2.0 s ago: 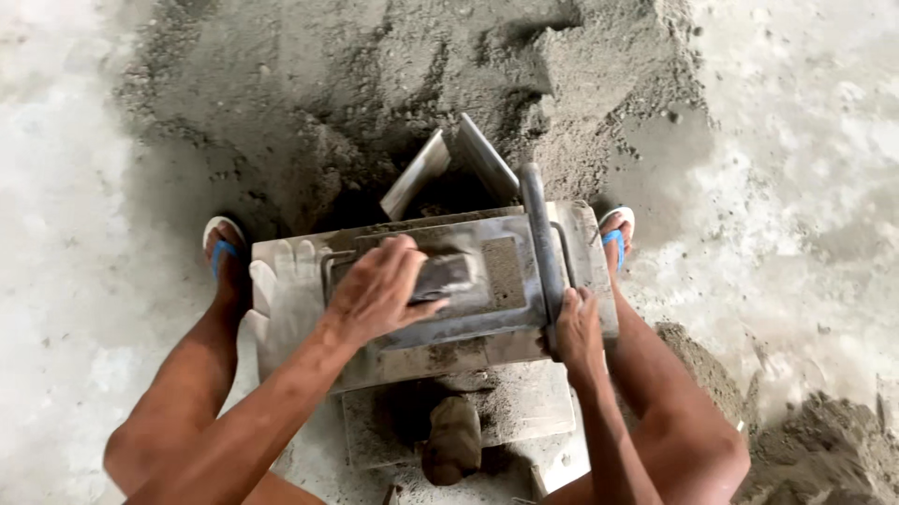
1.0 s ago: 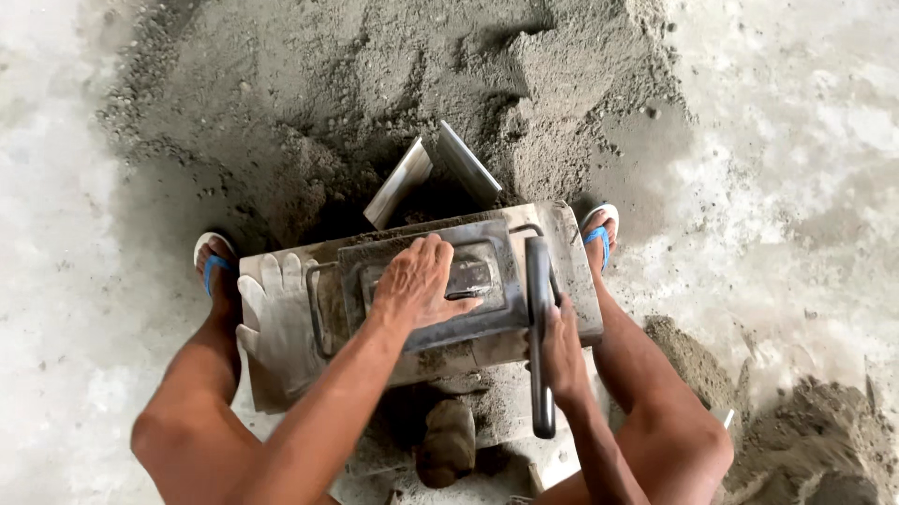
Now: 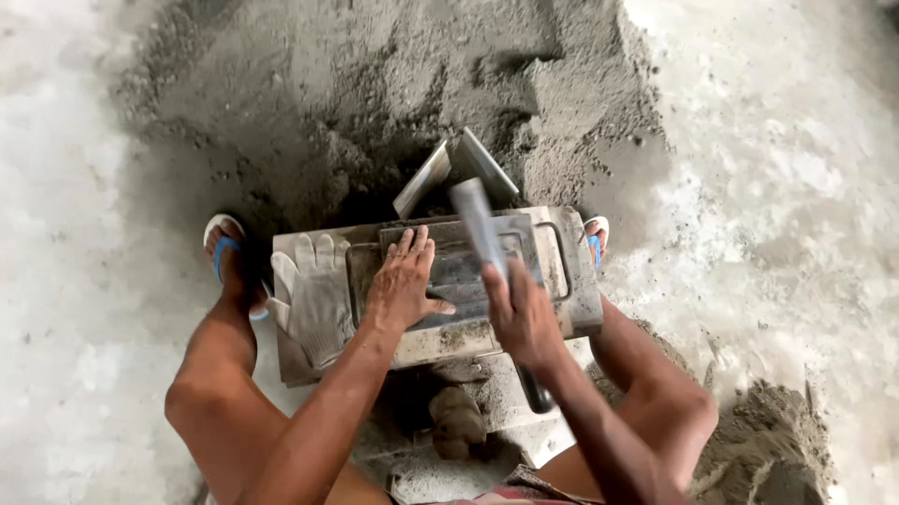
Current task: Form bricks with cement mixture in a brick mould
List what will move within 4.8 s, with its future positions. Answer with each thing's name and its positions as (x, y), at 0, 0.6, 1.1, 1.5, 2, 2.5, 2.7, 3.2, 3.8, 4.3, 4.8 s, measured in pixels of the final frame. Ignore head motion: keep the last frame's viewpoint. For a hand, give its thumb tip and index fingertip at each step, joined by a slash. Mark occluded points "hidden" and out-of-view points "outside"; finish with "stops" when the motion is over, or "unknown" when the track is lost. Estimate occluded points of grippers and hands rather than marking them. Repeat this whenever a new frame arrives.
metal brick mould with handles: (458, 269) (458, 269) (458, 269) (458, 269) (461, 282) (471, 336) (453, 262) (476, 438) (461, 425) (459, 402) (459, 402)
dark metal press lid: (455, 268) (463, 270) (468, 268) (460, 280) (460, 280) (471, 334) (453, 262) (477, 444) (482, 472) (482, 472) (478, 458)
metal pipe: (501, 295) (518, 321) (503, 327) (556, 331) (573, 273) (571, 265) stops
left hand: (450, 310)/(432, 244) (453, 307)/(436, 243) (451, 306)/(436, 243) (398, 246)/(366, 225) (361, 248)/(355, 268) (359, 334)/(365, 361) (344, 256)/(348, 275) (369, 382)/(360, 393) (384, 423)/(380, 430) (431, 419)/(431, 423) (512, 494)/(493, 440)
right hand: (479, 281)/(489, 273) (493, 294)/(501, 318) (480, 292)/(488, 323) (549, 286)/(536, 321) (558, 267)/(583, 241) (527, 252)/(526, 249) (517, 192)/(515, 200) (570, 388)/(527, 400) (552, 397)/(542, 411) (578, 427)/(564, 407) (556, 499)/(565, 444)

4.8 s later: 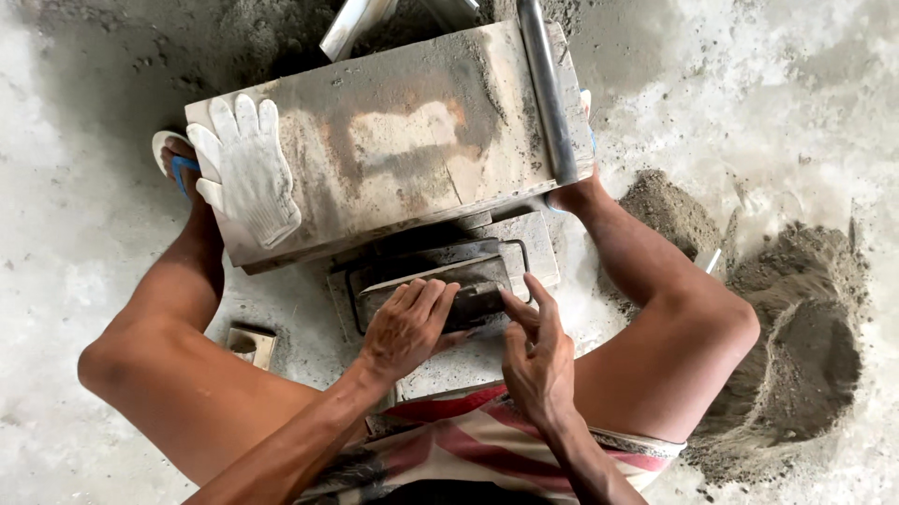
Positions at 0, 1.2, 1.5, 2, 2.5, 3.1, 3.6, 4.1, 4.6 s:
dark metal press lid: (442, 306) (235, 166) stops
moulded cement brick: (433, 281) (433, 281) (441, 301) (405, 235) hidden hidden hidden outside outside
left hand: (475, 333)/(453, 284) (294, 230)/(322, 235) (344, 273)/(375, 287) (283, 209)/(338, 236) unknown
right hand: (518, 330)/(527, 275) (525, 215)/(521, 190) (541, 240)/(528, 242) (483, 161)/(466, 192) unknown

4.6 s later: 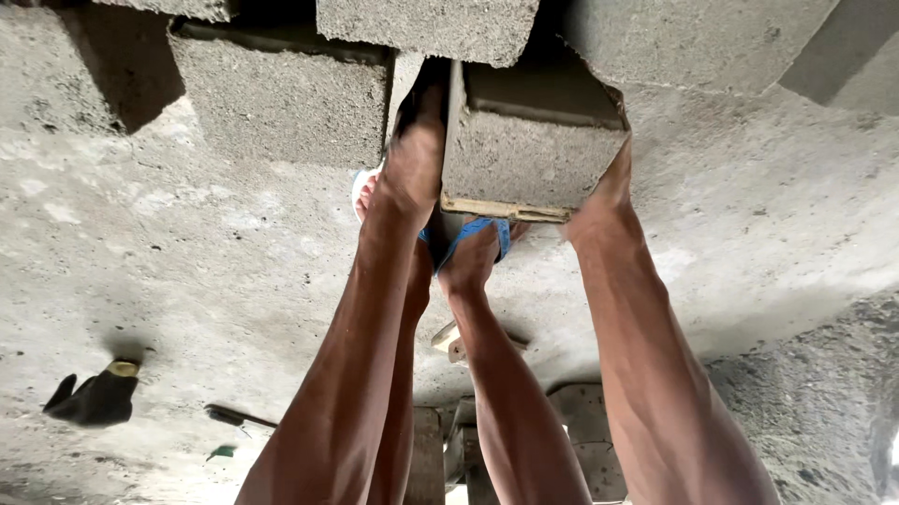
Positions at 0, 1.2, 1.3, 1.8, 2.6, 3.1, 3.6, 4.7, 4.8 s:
black rectangular base plate: (506, 210) outside hidden hidden outside outside outside outside outside
left hand: (444, 107)/(445, 67) outside unknown

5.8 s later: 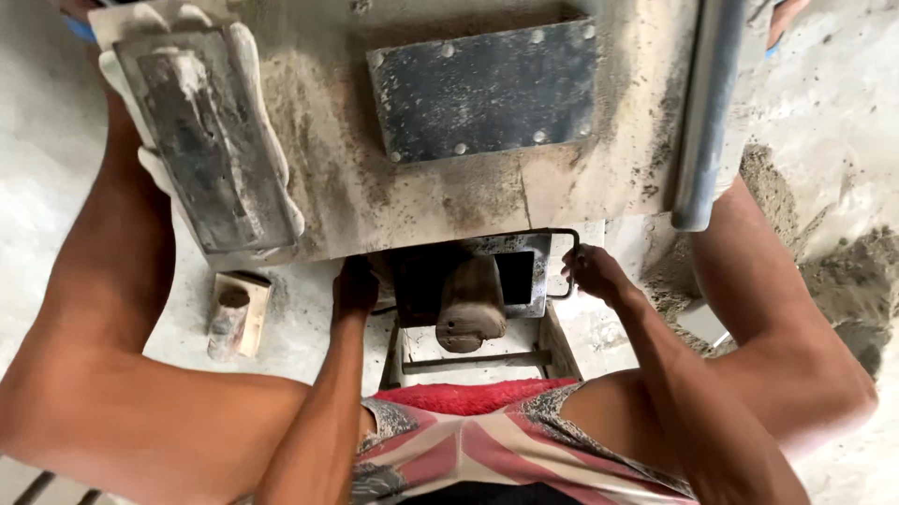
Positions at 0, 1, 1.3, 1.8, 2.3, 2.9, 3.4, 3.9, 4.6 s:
metal brick mould with handles: (471, 281) (488, 78) stops
metal scraper blade: outside outside outside outside outside outside outside outside (510, 126)
left hand: (370, 278)/(368, 269) (228, 46)/(272, 81) (225, 18)/(244, 37) outside outside outside outside outside outside
right hand: (567, 263)/(565, 266) outside/(680, 13) outside/(718, 12) outside outside outside outside outside (598, 111)/(589, 111)

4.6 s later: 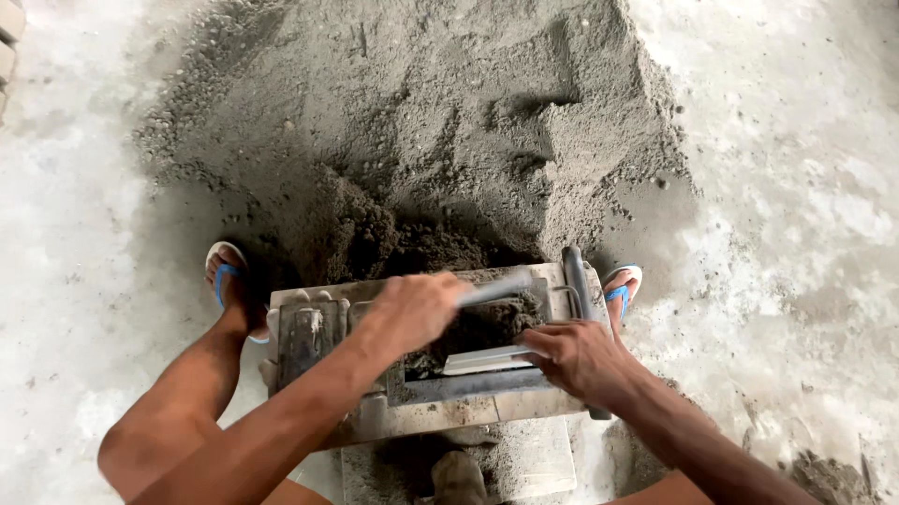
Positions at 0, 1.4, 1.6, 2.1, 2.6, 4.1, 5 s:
metal scraper blade: (485, 292) (438, 311) (440, 286) (434, 270) (393, 293) (423, 220) (423, 220)
metal scraper blade: (489, 361) (500, 304) (539, 378) (517, 281) (569, 299) (505, 204) (505, 204)
left hand: (446, 305)/(458, 289) (454, 377)/(433, 347) (426, 340)/(427, 305) (415, 321)/(422, 292) (411, 374)/(387, 344) (331, 279)/(331, 292) outside
right hand: (526, 354)/(523, 354) (526, 371)/(516, 324) (575, 391)/(553, 366) (518, 339)/(520, 327) (567, 365)/(571, 360) (557, 279)/(560, 277) outside

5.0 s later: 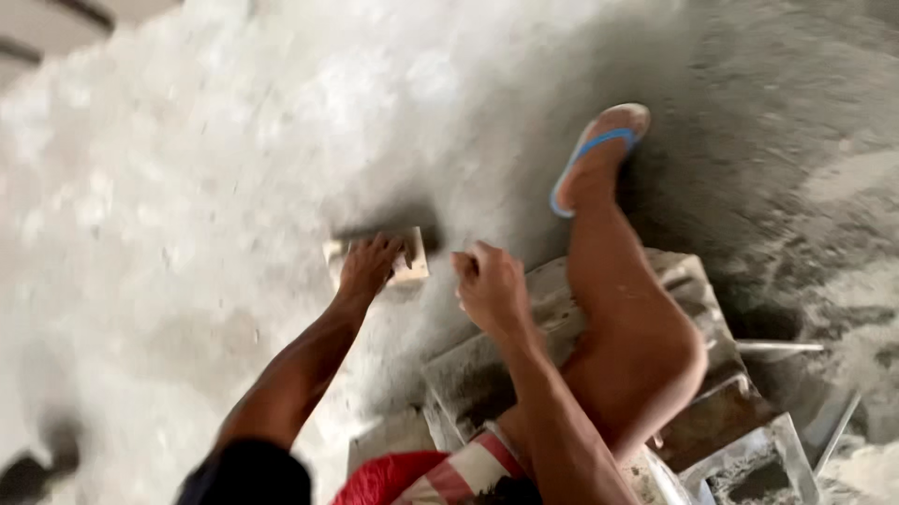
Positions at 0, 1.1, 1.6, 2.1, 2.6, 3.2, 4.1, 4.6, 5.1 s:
wooden tamping block: (379, 260) outside outside outside outside outside outside (691, 276) (381, 295)
left hand: (396, 269)/(401, 246) outside outside (722, 499)/(822, 481) (720, 497)/(806, 473) (721, 504)/(805, 474) outside (641, 310)/(718, 259) (471, 282)/(473, 246)
right hand: (464, 271)/(460, 267) outside outside outside outside outside outside (689, 359)/(782, 312) (486, 300)/(494, 257)

